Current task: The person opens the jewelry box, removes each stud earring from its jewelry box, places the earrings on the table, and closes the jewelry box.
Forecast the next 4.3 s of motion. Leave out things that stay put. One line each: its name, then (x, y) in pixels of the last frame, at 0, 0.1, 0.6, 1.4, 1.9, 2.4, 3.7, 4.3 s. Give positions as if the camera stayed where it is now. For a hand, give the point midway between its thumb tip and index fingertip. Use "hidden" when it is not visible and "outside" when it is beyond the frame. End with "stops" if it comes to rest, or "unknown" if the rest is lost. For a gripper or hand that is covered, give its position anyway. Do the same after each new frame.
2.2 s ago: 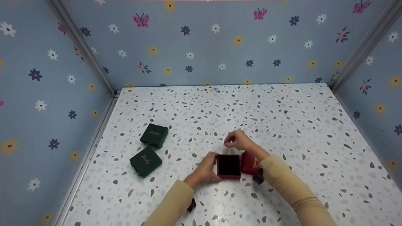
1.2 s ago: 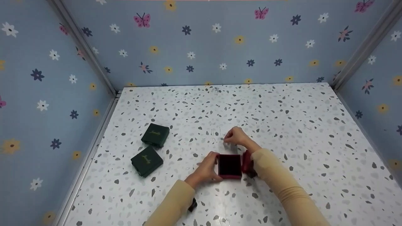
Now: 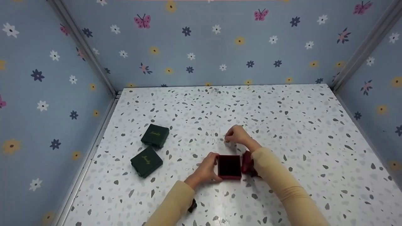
right hand: (221, 136) (222, 136) (227, 136) (233, 142) (239, 145) (241, 152) (241, 160) (243, 163)

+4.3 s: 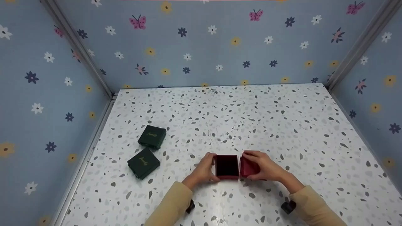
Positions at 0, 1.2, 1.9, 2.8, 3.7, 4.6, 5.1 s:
red jewelry box lid with gold lettering: (249, 166) (234, 166) (227, 166) stops
right hand: (240, 163) (225, 164) (218, 162) (214, 162) (213, 163) (213, 163) (215, 166)

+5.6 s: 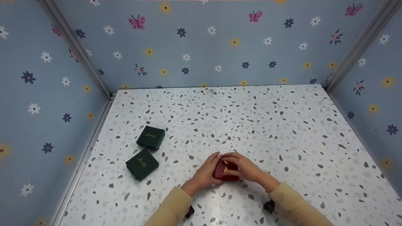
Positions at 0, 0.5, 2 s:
red jewelry box base: (227, 175) (228, 175) (203, 157)
red jewelry box lid with gold lettering: (226, 169) (228, 167) (202, 151)
left hand: (217, 164) (219, 165) (193, 150)
right hand: (218, 163) (227, 158) (241, 148)

